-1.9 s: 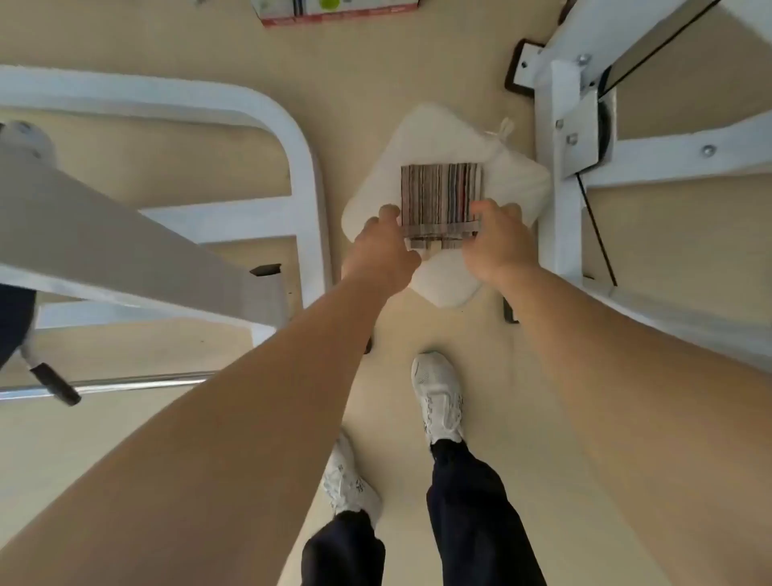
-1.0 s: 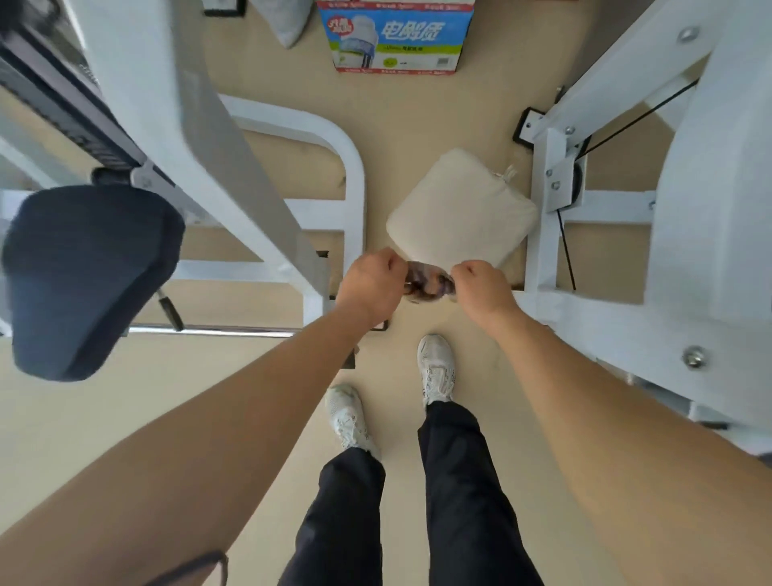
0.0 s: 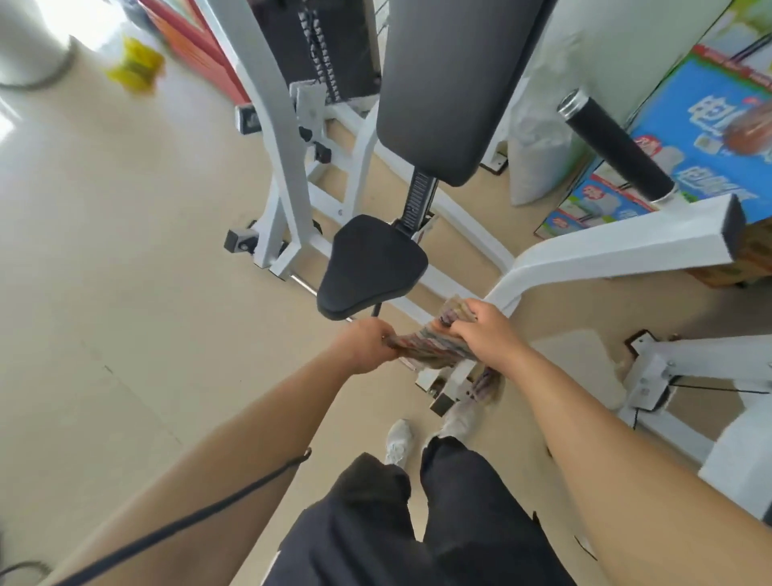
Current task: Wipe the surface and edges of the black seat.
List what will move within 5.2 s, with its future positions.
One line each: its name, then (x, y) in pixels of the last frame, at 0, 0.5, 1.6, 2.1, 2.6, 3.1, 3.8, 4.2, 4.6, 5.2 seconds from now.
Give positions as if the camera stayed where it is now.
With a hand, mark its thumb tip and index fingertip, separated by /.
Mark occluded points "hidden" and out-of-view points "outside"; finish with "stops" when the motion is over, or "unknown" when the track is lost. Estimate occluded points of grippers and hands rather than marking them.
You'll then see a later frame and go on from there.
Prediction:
striped rag: (439, 344) (408, 252) (378, 243) (368, 258) (388, 255) (378, 248) (376, 240) (353, 257) (392, 249) (389, 253)
left hand: (403, 351)/(394, 353) (366, 238)/(381, 236) (375, 244)/(376, 227) (361, 262)/(362, 243) (376, 260)/(384, 245) (372, 249)/(374, 232) (371, 235)/(372, 221) (349, 259)/(349, 242) (387, 247)/(389, 231) (382, 252)/(386, 236)
right hand: (453, 324)/(444, 318) (440, 247)/(435, 246) (372, 251)/(386, 237) (363, 271)/(379, 258) (380, 267)/(400, 259) (375, 257)/(391, 244) (376, 240)/(389, 227) (351, 269)/(358, 255) (391, 256)/(408, 246) (381, 258)/(401, 243)

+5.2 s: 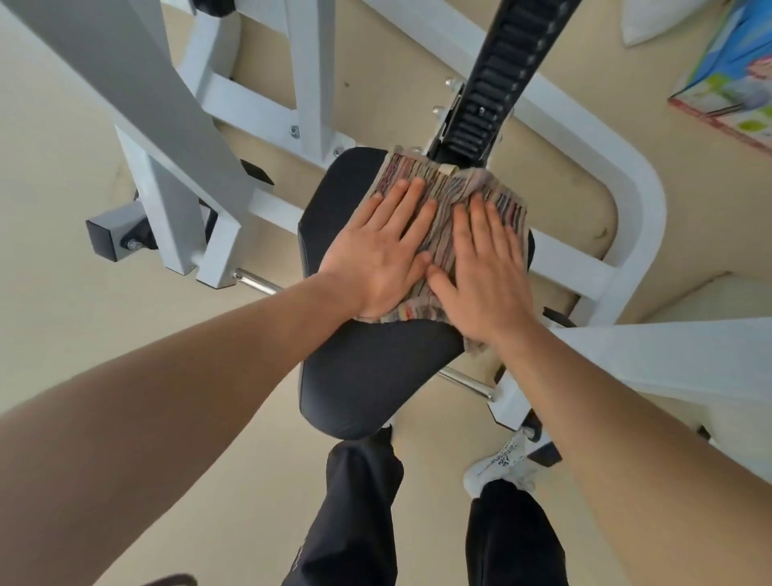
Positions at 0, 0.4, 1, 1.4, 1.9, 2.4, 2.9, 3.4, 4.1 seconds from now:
striped rag: (443, 242) (414, 199) (452, 212) (487, 234) (377, 185) (370, 180) (331, 210) (321, 215) (317, 298)
left hand: (430, 249)/(426, 196) (414, 174)/(409, 155) (446, 186)/(438, 167) (483, 207)/(489, 184) (374, 161)/(367, 153) (367, 151)/(371, 158) (315, 205)/(325, 183) (311, 216)/(320, 192) (300, 302)/(317, 281)
right hand: (429, 261)/(463, 207) (418, 191)/(437, 166) (464, 212)/(487, 190) (502, 223)/(514, 214) (386, 176)/(389, 143) (365, 178)/(381, 137) (328, 223)/(341, 172) (316, 234)/(330, 182) (308, 323)/(317, 264)

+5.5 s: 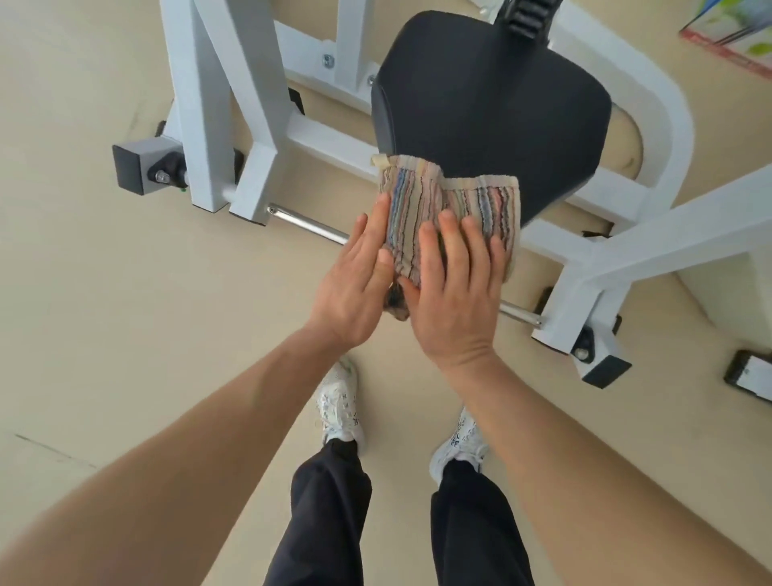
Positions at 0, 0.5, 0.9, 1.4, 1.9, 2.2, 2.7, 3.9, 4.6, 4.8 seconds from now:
striped rag: (422, 217) (446, 232) (481, 224) (549, 178) (551, 172) (568, 150) (579, 148) (465, 237) hidden hidden
left hand: (388, 245)/(382, 196) (429, 287)/(419, 235) (451, 242)/(469, 192) (549, 190)/(570, 144) (549, 180)/(572, 135) (611, 103)/(605, 86) (596, 145)/(612, 105) (433, 278)/(446, 249) unknown
right hand: (409, 264)/(435, 223) (453, 267)/(462, 217) (463, 265)/(503, 248) (564, 191)/(573, 181) (578, 174)/(590, 171) (615, 107)/(578, 117) (599, 149)/(584, 136) (463, 261)/(473, 243) unknown

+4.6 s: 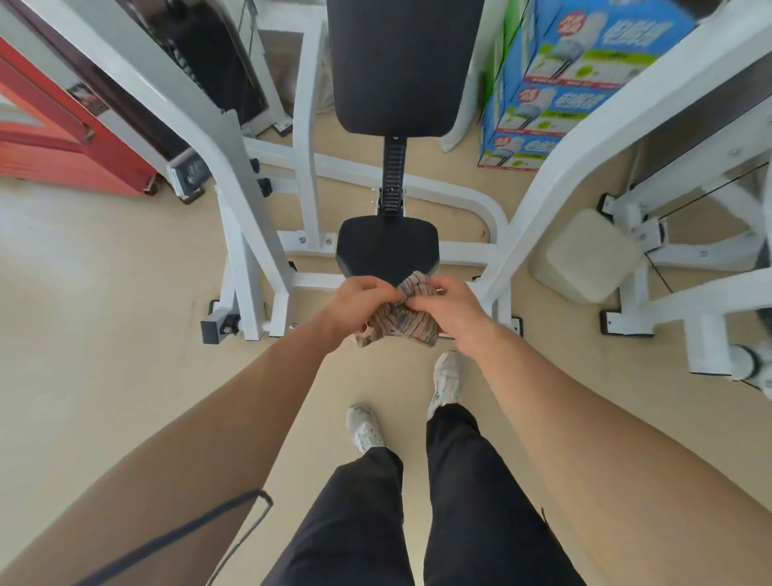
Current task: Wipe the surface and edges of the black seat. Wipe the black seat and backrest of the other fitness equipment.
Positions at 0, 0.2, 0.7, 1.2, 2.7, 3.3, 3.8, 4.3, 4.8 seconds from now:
striped rag: (403, 313) (432, 322) (616, 380) outside outside outside outside outside outside
left hand: (395, 298)/(397, 301) (399, 311)/(400, 284) (569, 325)/(582, 302) outside outside outside outside outside outside
right hand: (404, 304)/(411, 292) (435, 300)/(447, 297) (633, 393)/(613, 349) outside outside outside outside outside outside

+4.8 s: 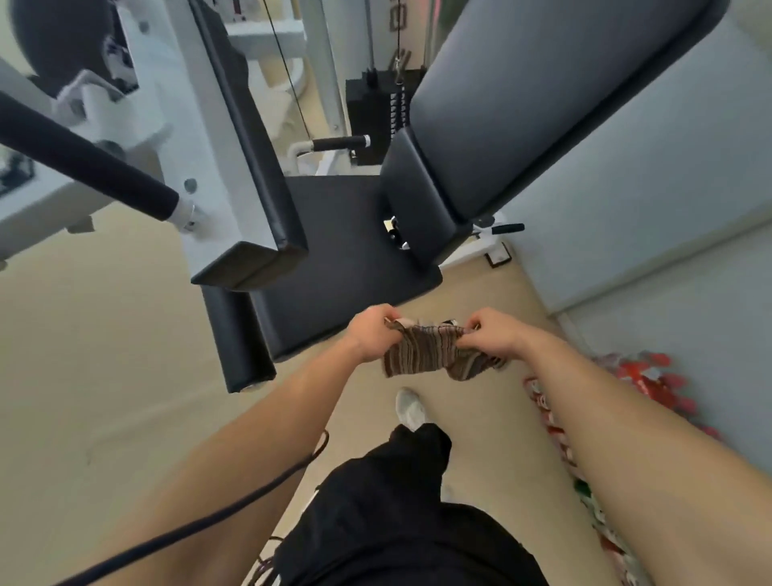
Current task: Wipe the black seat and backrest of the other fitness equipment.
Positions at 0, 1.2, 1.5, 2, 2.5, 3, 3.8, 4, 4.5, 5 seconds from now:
striped rag: (437, 348) (348, 257) (309, 215) (327, 252) (288, 249) (294, 224) (350, 238) (357, 248) (358, 240) (317, 198)
left hand: (398, 332)/(402, 325) (347, 257)/(330, 242) (307, 213)/(287, 198) (322, 252)/(304, 235) (286, 254)/(260, 242) (291, 224)/(267, 211) (350, 239)/(333, 224) (357, 252)/(340, 235) (358, 241)/(344, 223) (315, 196)/(298, 184)
right hand: (457, 342)/(464, 341) (351, 257)/(350, 235) (313, 210)/(309, 192) (329, 251)/(322, 230) (294, 249)/(283, 228) (300, 223)/(291, 203) (356, 233)/(357, 214) (363, 249)/(367, 228) (363, 237)/(367, 216) (317, 190)/(314, 171)

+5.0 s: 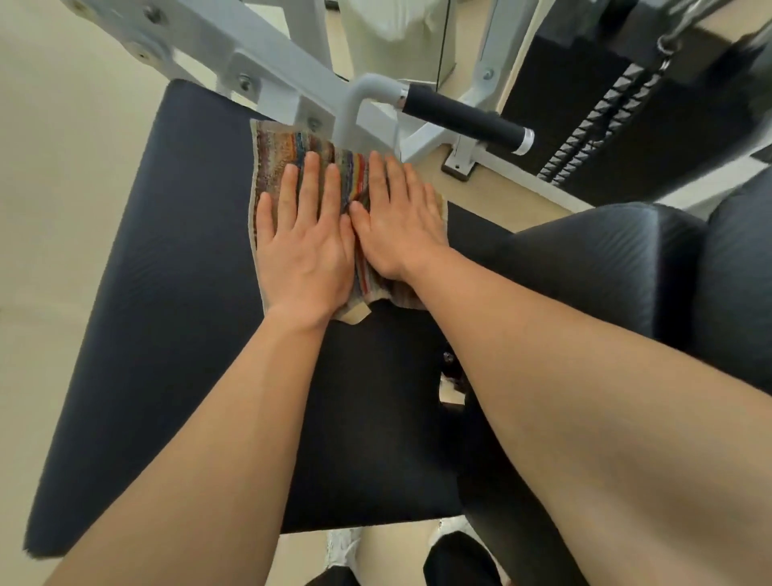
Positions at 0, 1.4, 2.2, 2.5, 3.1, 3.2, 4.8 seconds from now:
striped rag: (347, 215) (273, 173) (308, 174) (354, 189) (418, 222) (438, 228) (473, 252)
left hand: (340, 216)/(322, 167) (242, 84)/(234, 122) (309, 132)/(291, 144) (363, 148)/(355, 155) (452, 190)/(430, 211) (482, 197)/(458, 215) (498, 208)/(473, 227)
right hand: (356, 200)/(378, 151) (277, 131)/(295, 140) (382, 179)/(347, 153) (393, 180)/(370, 172) (473, 207)/(458, 225) (498, 219)/(485, 237) (497, 223)/(488, 247)

